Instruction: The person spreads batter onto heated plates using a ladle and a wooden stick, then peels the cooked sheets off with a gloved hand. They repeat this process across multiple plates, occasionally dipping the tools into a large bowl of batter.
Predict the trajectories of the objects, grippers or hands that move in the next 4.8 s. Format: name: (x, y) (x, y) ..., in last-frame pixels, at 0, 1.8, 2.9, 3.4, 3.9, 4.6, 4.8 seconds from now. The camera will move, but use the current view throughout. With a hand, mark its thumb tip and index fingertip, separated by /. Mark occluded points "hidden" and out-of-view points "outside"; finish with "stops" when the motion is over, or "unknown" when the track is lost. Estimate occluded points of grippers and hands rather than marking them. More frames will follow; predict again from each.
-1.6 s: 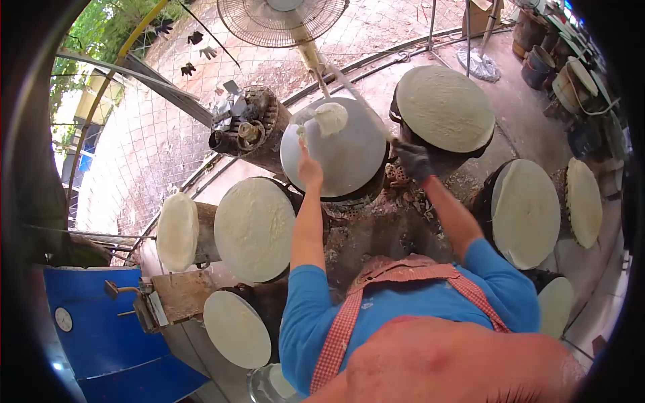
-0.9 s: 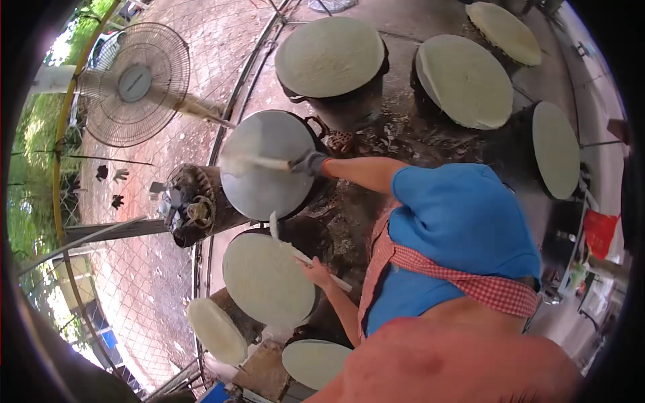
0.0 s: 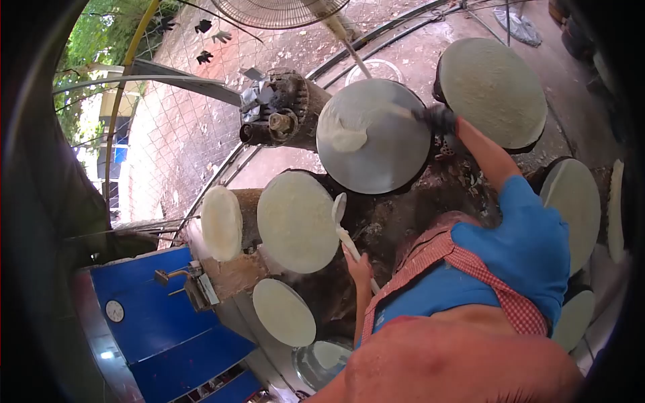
metal ladle with pale handle: (346, 239) (362, 295) (366, 298) (381, 276) (359, 287) (349, 243) (350, 210)
long flat wooden stick: (395, 110) (464, 135) (424, 175) (406, 108) (431, 144) (420, 130) (439, 143)
left hand: (365, 254)/(344, 243) (376, 307)/(364, 299) (378, 315)/(373, 305) (391, 289)/(389, 299) (370, 299)/(368, 309) (353, 248)/(351, 262) (361, 211)/(357, 222)
right hand: (413, 118)/(415, 119) (516, 173)/(510, 167) (439, 194)/(436, 185) (425, 128)/(427, 121) (439, 161)/(433, 158) (438, 145)/(437, 142) (455, 153)/(454, 147)

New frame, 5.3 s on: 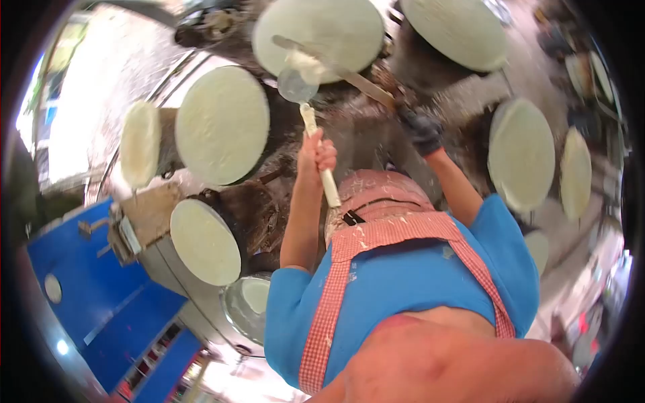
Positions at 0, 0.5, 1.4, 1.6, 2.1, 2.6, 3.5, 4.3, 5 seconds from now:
metal ladle with pale handle: (309, 121) (376, 163) (394, 155) (386, 152) (397, 150) (419, 149) (454, 148) (391, 109) (394, 119)
long flat wooden stick: (341, 73) (426, 121) (524, 113) (474, 118) (565, 145) (553, 143) (537, 141) (454, 99) (436, 33)
thin round cooked sheet: (521, 154) (521, 154) (523, 159) (523, 157) (543, 159) (559, 166) (577, 176) stops
left hand: (320, 132)/(316, 131) (355, 182)/(380, 178) (383, 157)/(372, 170) (376, 157)/(362, 167) (390, 157)/(375, 166) unknown
right hand: (404, 120)/(402, 108) (451, 183)/(456, 177) (515, 175)/(524, 176) (494, 171)/(505, 164) (570, 170)/(571, 174) unknown

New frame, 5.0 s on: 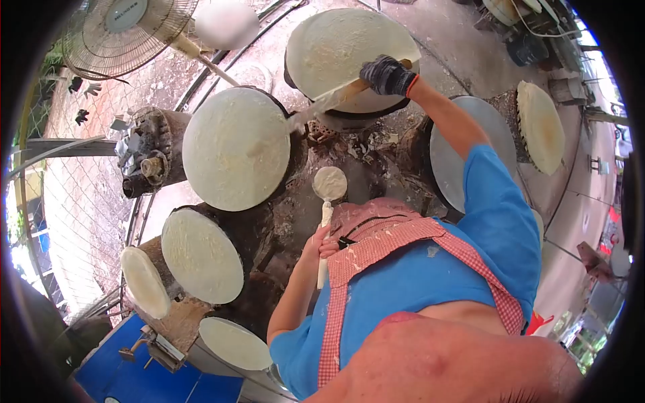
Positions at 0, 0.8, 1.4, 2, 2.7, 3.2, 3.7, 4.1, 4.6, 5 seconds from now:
metal ladle with pale handle: (326, 215) (344, 201) (433, 208) (374, 268) (352, 371) (333, 373) (338, 373) (325, 375) (292, 368) (282, 374)
long flat wooden stick: (331, 101) hidden hidden (524, 86) (262, 309) (269, 351) (284, 368) (221, 391) (214, 372) (209, 356)
thin round cooked sheet: (348, 55) outside (543, 127) (535, 117) stops
thin round cooked sheet: (235, 344) (235, 344) (235, 344) (235, 344) (235, 344) (235, 344) (239, 368) (220, 366) (147, 338) (145, 283)
left hand: (327, 224)/(330, 229) (342, 214)/(336, 228) (427, 216)/(424, 234) (375, 272)/(387, 281) (357, 370)/(369, 371) (340, 371)/(346, 374) (343, 374)/(354, 375) (332, 376)/(340, 378) (301, 370)/(307, 373) (287, 375)/(289, 378)
right hand: (373, 82)/(371, 77) (496, 1)/(497, 4) (553, 165)/(554, 166) (515, 107)/(513, 102) (295, 294)/(292, 283) (277, 330)/(268, 325) (261, 349)/(258, 350) (208, 367)/(203, 365) (116, 329)/(116, 324) (142, 262)/(146, 255)

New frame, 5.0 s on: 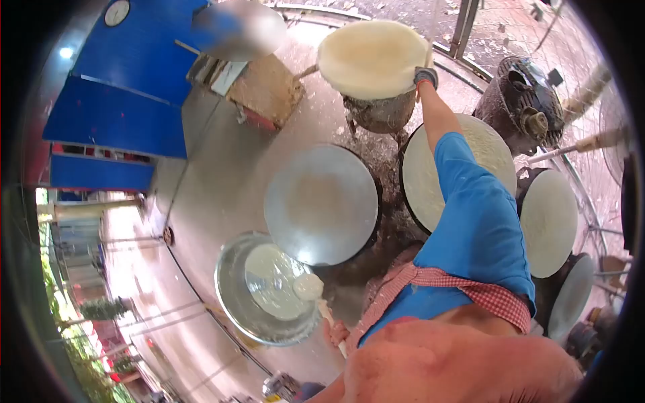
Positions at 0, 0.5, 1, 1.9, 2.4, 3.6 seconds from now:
metal ladle with pale handle: (324, 309) (289, 324) (270, 295) (226, 310) (161, 374) (489, 378)
long flat wooden stick: (289, 169) (318, 157) (260, 287) (251, 294) (172, 331) (474, 370)
left hand: (323, 316)/(328, 325) (293, 329)/(293, 326) (268, 292)/(269, 294) (229, 312)/(237, 319) (175, 377)/(177, 373) (488, 375)/(480, 380)
right hand: (417, 66)/(422, 73) (339, 158)/(335, 148) (269, 284)/(266, 275) (284, 304)/(276, 291) (231, 338)/(215, 325) (445, 398)/(446, 397)

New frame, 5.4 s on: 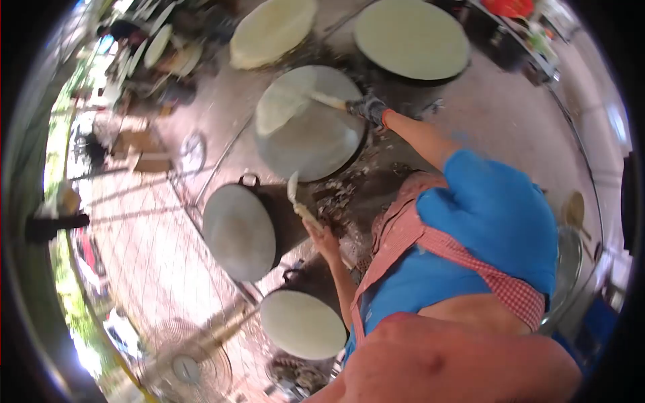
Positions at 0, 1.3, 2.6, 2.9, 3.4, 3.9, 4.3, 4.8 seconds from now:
metal ladle with pale handle: (305, 214) (347, 243) (372, 277) (357, 282) (357, 318) (364, 288) (364, 256) (364, 254)
long flat wooden stick: (326, 100) (309, 129) (350, 114) (364, 161) (350, 163) (349, 163) (357, 154) (335, 107)
left hand: (324, 229)/(304, 222) (370, 240)/(355, 243) (386, 272)/(380, 275) (373, 284)/(366, 283) (381, 327)/(363, 312) (381, 300)/(390, 303) (376, 270)/(385, 279) (380, 260)/(387, 267)
right hand: (346, 108)/(347, 108) (328, 92)/(326, 95) (383, 63)/(385, 63) (405, 165)/(402, 161) (385, 178)/(382, 168) (380, 165)/(377, 157) (417, 141)/(408, 132) (349, 96)/(345, 93)

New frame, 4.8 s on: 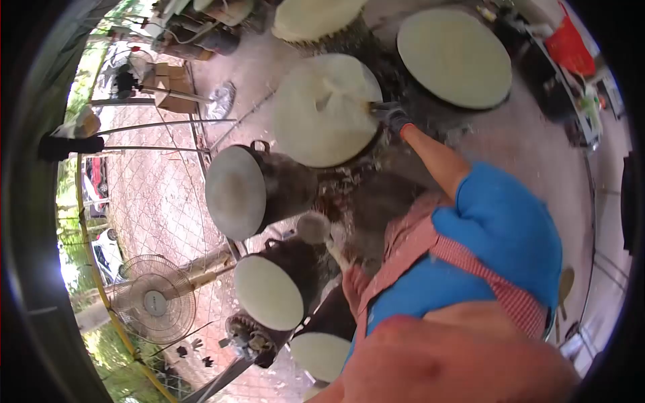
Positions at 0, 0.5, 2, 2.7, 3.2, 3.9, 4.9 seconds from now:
metal ladle with pale handle: (335, 252) (325, 263) (313, 260) (492, 345) (521, 303) (518, 306) (545, 367)
long flat wooden stick: (353, 105) (357, 120) (305, 186) (436, 359) (495, 336) (495, 337) (508, 364)
left hand: (348, 263)/(351, 271) (331, 271)/(331, 279) (320, 263)/(328, 273) (492, 340)/(498, 333) (517, 304)/(519, 302) (513, 308)/(516, 306) (549, 361)/(550, 358)
right hand: (369, 98)/(367, 93) (388, 125)/(384, 121) (364, 187)/(357, 182) (421, 340)/(415, 337) (481, 343)/(474, 344) (484, 342)/(476, 342) (479, 359)/(477, 359)

